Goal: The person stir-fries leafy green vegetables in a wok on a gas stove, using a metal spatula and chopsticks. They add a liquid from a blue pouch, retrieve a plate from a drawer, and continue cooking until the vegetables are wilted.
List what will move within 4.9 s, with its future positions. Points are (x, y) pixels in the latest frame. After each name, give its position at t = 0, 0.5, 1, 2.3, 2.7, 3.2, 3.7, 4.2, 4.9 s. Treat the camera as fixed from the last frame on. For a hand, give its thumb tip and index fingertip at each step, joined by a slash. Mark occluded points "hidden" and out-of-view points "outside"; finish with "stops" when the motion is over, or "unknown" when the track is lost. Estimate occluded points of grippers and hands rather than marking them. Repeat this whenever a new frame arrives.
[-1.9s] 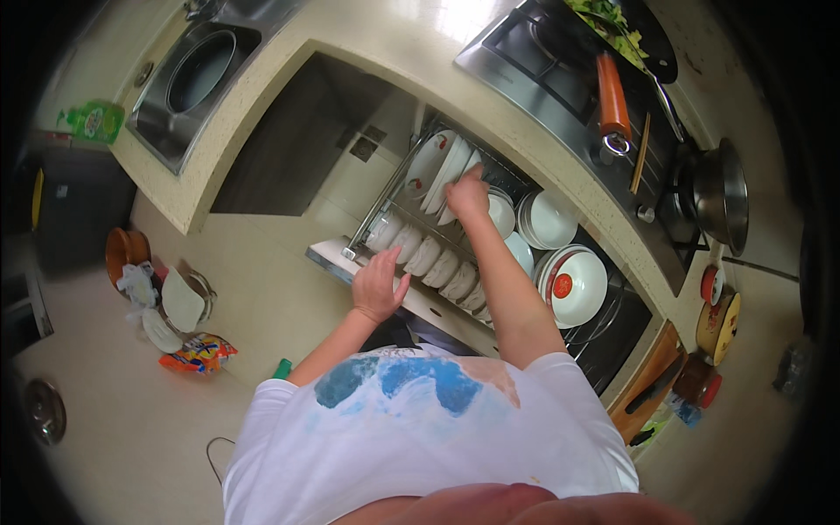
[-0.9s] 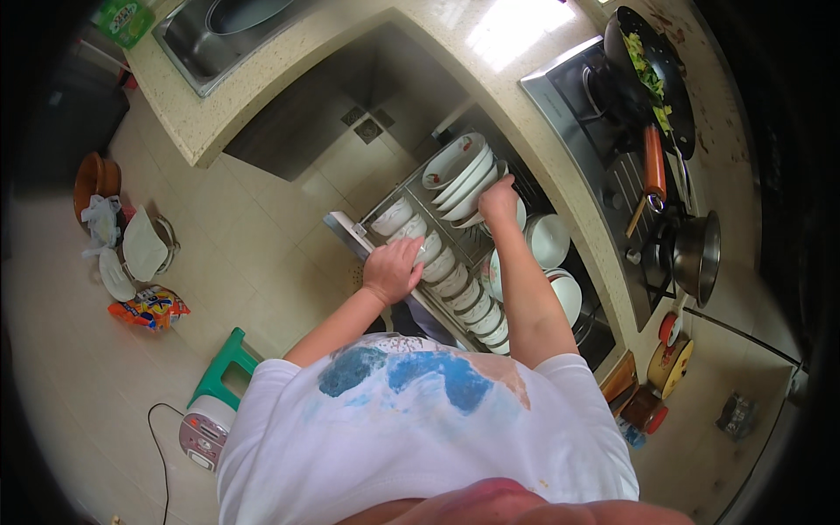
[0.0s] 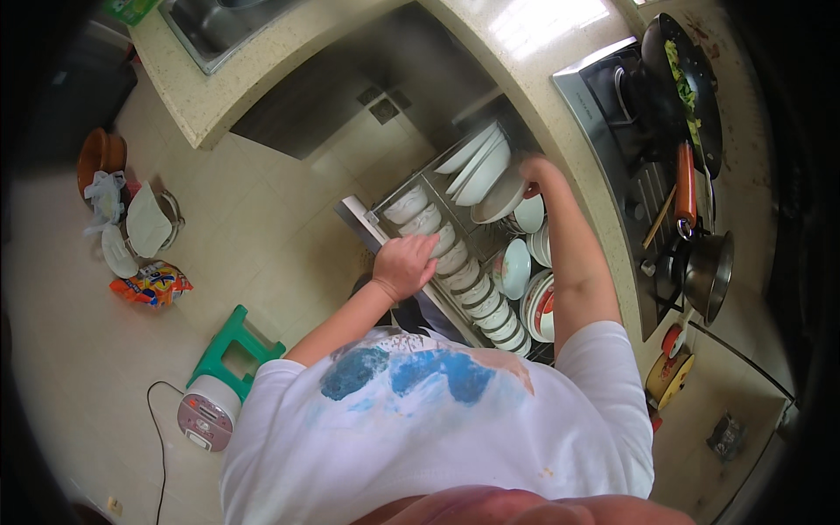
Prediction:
white plate with gold-patterned rim: (501, 194) (479, 206) (503, 197) (503, 192) (507, 183) (526, 251) (509, 298) (517, 303) (551, 292)
deep white dish: (483, 175) (483, 175) (483, 175) (472, 185) (468, 194) (486, 191) (500, 178) (508, 185) (540, 183)
left hand: (433, 260)/(436, 237) (433, 260)/(437, 238) (430, 260)/(430, 239) (445, 204)/(446, 201) (439, 213)/(439, 209) (461, 208)/(458, 206) (484, 193)/(474, 189) (505, 166)/(498, 153) (371, 218)/(369, 221)
right hand: (522, 172)/(518, 178) (482, 184)/(518, 165) (503, 206)/(530, 195) (506, 203)/(529, 192) (509, 191)/(536, 169) (544, 269)/(563, 243) (518, 321)/(536, 296) (518, 325)/(537, 300) (565, 323)/(582, 292)

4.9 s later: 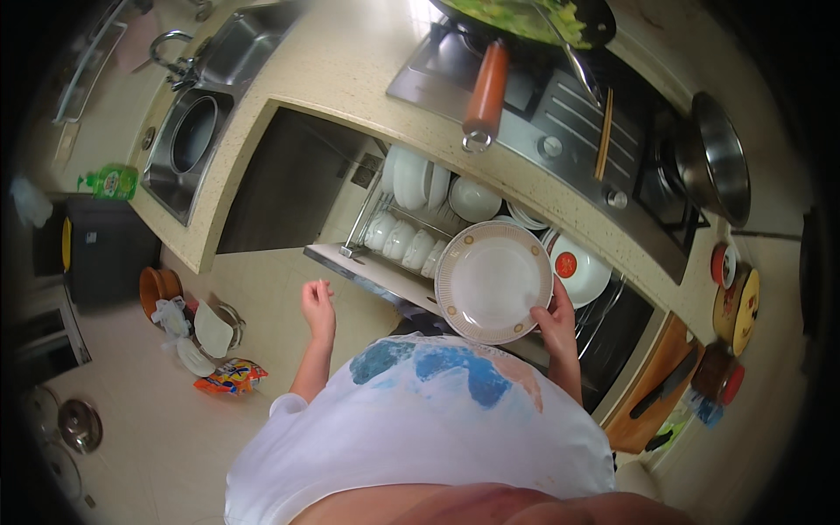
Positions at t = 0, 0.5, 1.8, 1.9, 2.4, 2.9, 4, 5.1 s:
white plate with gold-patterned rim: (493, 282) (464, 247) (334, 88) (337, 80) (347, 63) (324, 66) (316, 61) (316, 61)
metal spatula: (572, 55) (572, 55) (572, 55) (572, 55) (572, 55) (572, 55) (618, 5) (613, 2)
left hand: (328, 279)/(329, 281) (416, 223)/(424, 223) (190, 142)/(191, 144) (192, 143)/(190, 143) (189, 142)/(188, 148) (192, 113)/(188, 109) (284, 94)/(287, 85) (272, 123)/(277, 120)
right hand: (535, 307)/(546, 266) (521, 263)/(502, 241) (371, 93)/(376, 85) (374, 88)/(380, 80) (376, 78)/(381, 77) (343, 89)/(351, 95) (683, 40)/(666, 17) outside/(674, 2)

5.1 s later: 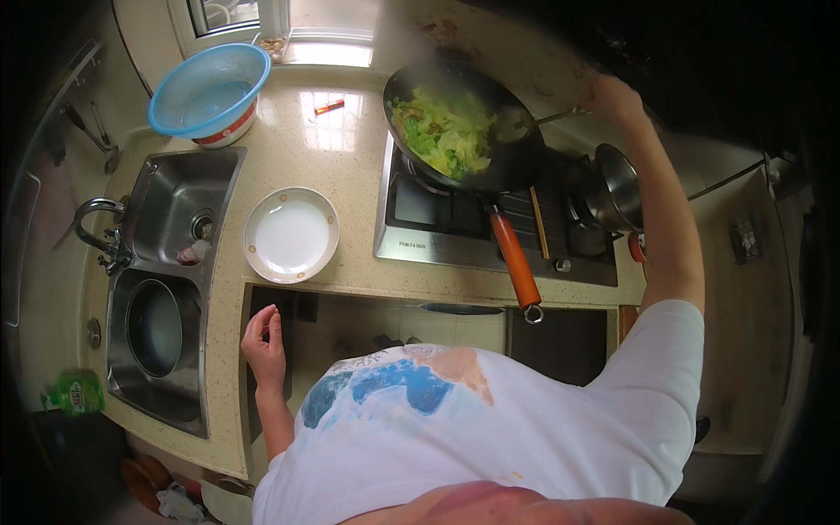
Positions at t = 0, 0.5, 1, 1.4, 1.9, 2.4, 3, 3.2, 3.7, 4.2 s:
metal spatula: (545, 119) (509, 100) (512, 129) (516, 150) (465, 112) (442, 90) (524, 167) (516, 139) (505, 116) (510, 72)
left hand: (274, 316)/(273, 310) (351, 295)/(354, 288) (517, 260)/(537, 276) (503, 263)/(498, 269) (493, 261)/(488, 267) (497, 262)/(492, 267) (501, 264)/(496, 268) (499, 263)/(494, 268) stops
right hand: (580, 104)/(590, 101) (566, 111)/(572, 105) (582, 152)/(583, 142) (569, 175)/(570, 162) (528, 129)/(521, 115) (498, 104)/(492, 91) (576, 189)/(577, 177) (554, 158)/(556, 147) (542, 125)/(556, 132) (539, 83)/(549, 80)

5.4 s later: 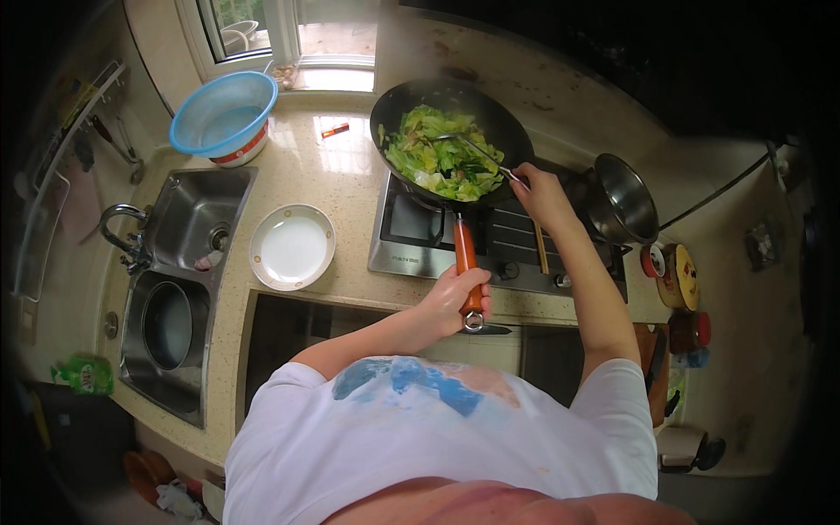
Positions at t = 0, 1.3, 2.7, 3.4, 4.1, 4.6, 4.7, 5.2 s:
metal spatula: (483, 154) (473, 151) (517, 186) stops
pair of wooden chopsticks: (541, 247) (541, 247) (541, 247) (543, 226) (644, 340) (647, 338) (644, 345) (644, 345)
left hand: (488, 273)/(478, 275) (460, 268)/(453, 273) (462, 272)/(462, 269) (376, 287)/(406, 292) (398, 295)/(415, 304) (396, 316)/(410, 325) (390, 320)/(403, 329) (351, 371)/(362, 377)
right hand: (517, 183)/(521, 174) (515, 175)/(520, 167) (555, 203)/(550, 208) (538, 245)/(541, 244) (638, 350)/(639, 358) (641, 352)/(646, 354) (630, 355)/(634, 354) (483, 422)/(481, 416)

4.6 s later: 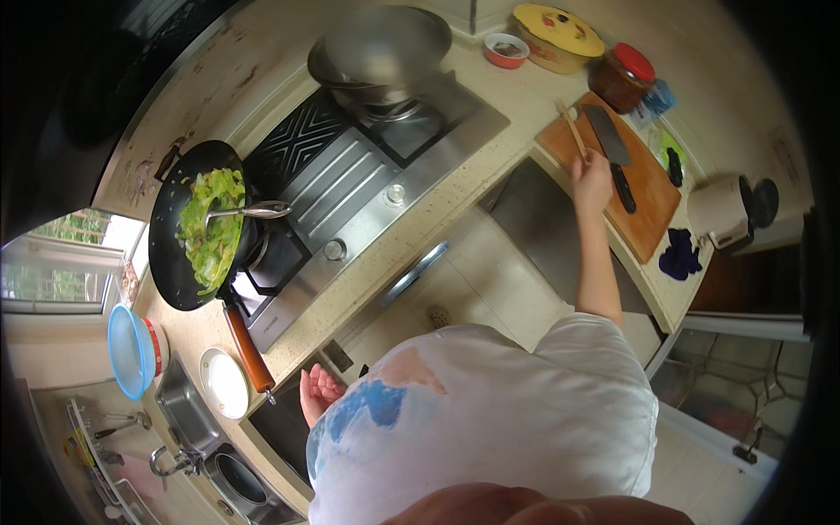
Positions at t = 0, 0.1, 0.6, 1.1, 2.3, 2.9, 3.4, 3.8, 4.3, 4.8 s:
metal spatula: (245, 211) (245, 211) (245, 211) (245, 211) (245, 211) (224, 223) (197, 212) (195, 174) (161, 158) (153, 181)
left hand: (300, 371)/(314, 368) (301, 377)/(314, 374) (323, 424)/(332, 422) (367, 422)/(378, 431) (279, 415)/(279, 391) (254, 334)/(264, 317) (249, 339)/(261, 323) (252, 336)/(263, 318) (254, 337)/(264, 325) (253, 336)/(264, 325)
right hand: (577, 157)/(587, 153) (563, 176)/(568, 170) (477, 358)/(473, 353) (514, 358)/(512, 353) (380, 243)/(363, 232) (273, 198)/(256, 194) (206, 163)/(198, 162) (195, 138)/(197, 126) (169, 122)/(169, 110) (165, 152)/(166, 140)

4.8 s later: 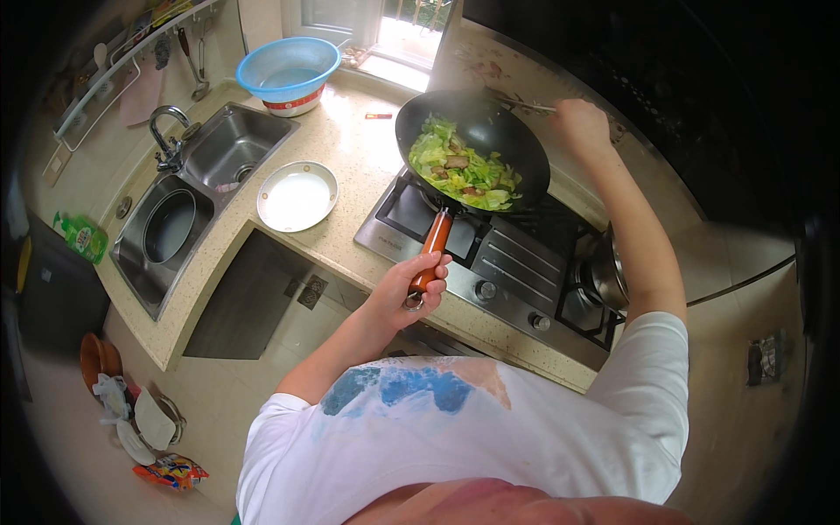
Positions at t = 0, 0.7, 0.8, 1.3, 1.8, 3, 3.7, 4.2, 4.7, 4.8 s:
metal spatula: (521, 105) (499, 115) (482, 128) (502, 176) (523, 148) (529, 184) (509, 142) (540, 175) (512, 161) (487, 156)
right hand: (553, 120)/(562, 119) (529, 126)/(534, 119) (535, 143)/(534, 132) (556, 177)/(558, 168) (558, 137)/(568, 138) (579, 186)/(583, 176) (543, 150)/(555, 154) (582, 182)/(582, 167) (569, 153)/(561, 134) (539, 150)/(536, 133)

